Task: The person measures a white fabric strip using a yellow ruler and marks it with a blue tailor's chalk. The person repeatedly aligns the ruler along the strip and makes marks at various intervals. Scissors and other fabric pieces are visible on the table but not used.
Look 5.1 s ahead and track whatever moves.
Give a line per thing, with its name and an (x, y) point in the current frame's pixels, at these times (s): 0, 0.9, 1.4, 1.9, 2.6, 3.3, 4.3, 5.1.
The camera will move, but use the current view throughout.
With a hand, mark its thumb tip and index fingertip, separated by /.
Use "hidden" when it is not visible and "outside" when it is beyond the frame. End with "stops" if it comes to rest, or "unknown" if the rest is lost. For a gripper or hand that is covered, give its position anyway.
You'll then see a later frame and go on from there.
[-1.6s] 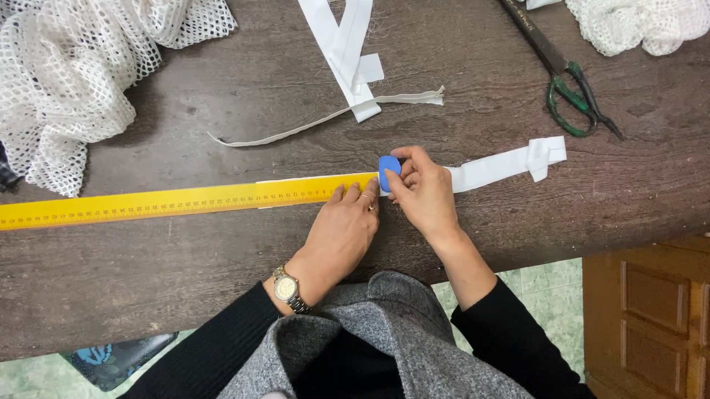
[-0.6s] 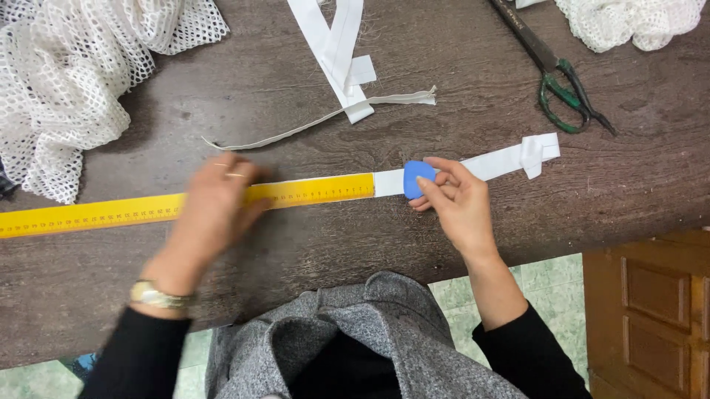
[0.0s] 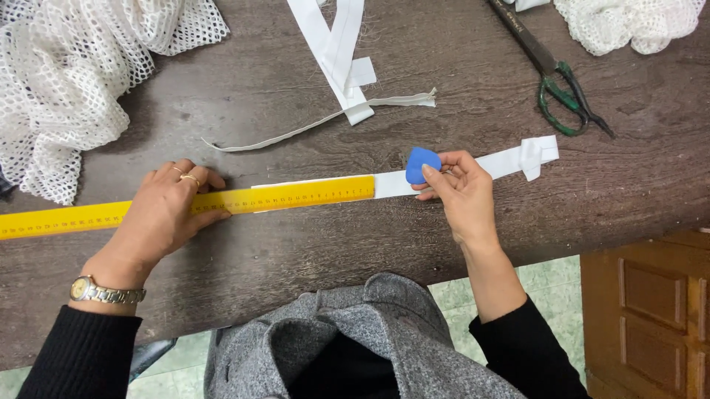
yellow ruler: (186, 206) (222, 292) (61, 248) (192, 242) (221, 237) (214, 228) (211, 223) (206, 223)
blue tailor's chalk: (423, 166) (413, 178) (452, 181) (354, 249) (382, 239) (378, 228) (388, 175) (362, 173)
left hand: (225, 216)/(218, 188) (276, 268)/(257, 246) (189, 237)/(147, 221) (175, 239)/(178, 239) (255, 245)/(251, 229) (247, 234)/(243, 220) (246, 231)/(247, 216) (291, 243)/(311, 220)
right hand: (425, 169)/(433, 164) (416, 178)/(417, 164) (456, 185)/(458, 168) (359, 251)/(356, 241) (385, 242)/(381, 233) (382, 233)/(376, 225) (388, 177)/(390, 169) (362, 173)/(364, 165)

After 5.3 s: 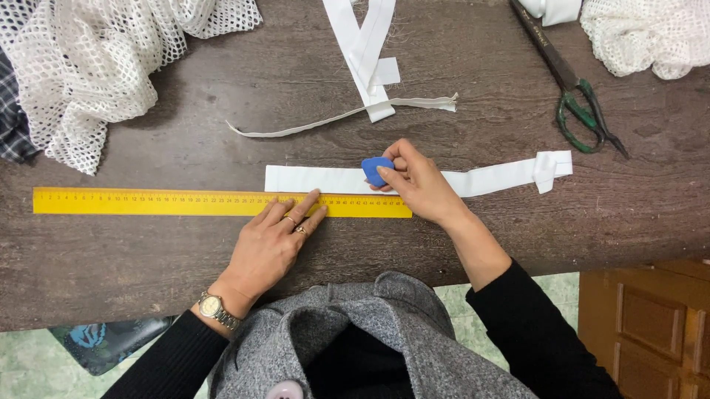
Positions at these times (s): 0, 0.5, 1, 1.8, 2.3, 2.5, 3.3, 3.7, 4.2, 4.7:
blue tailor's chalk: (377, 171) (384, 169) (370, 170) (343, 167) (336, 168) (327, 168) (308, 169) (309, 172) (337, 171) (360, 171)
right hand: (379, 170)/(381, 163) (386, 169)/(388, 161) (373, 170)/(374, 163) (346, 167)/(347, 159) (339, 168)/(340, 158) (329, 169)/(331, 159) (312, 168)/(313, 158) (312, 172)/(313, 162) (340, 172)/(341, 163) (363, 172)/(364, 164)

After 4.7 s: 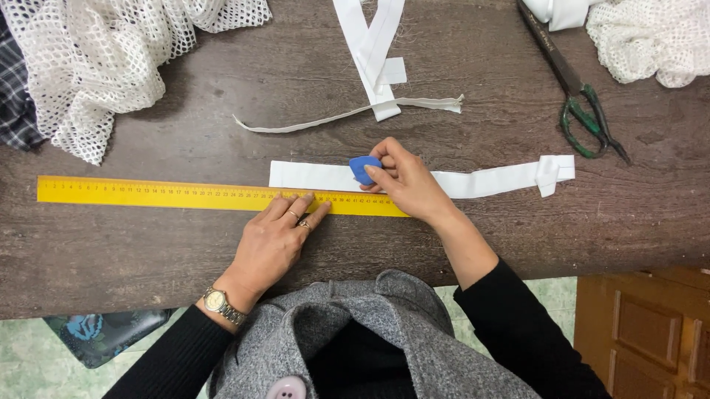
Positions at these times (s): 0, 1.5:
blue tailor's chalk: (365, 170) (414, 170)
left hand: (303, 226)/(325, 209) (270, 212)/(273, 195)
right hand: (368, 170)/(369, 162) (417, 172)/(417, 163)

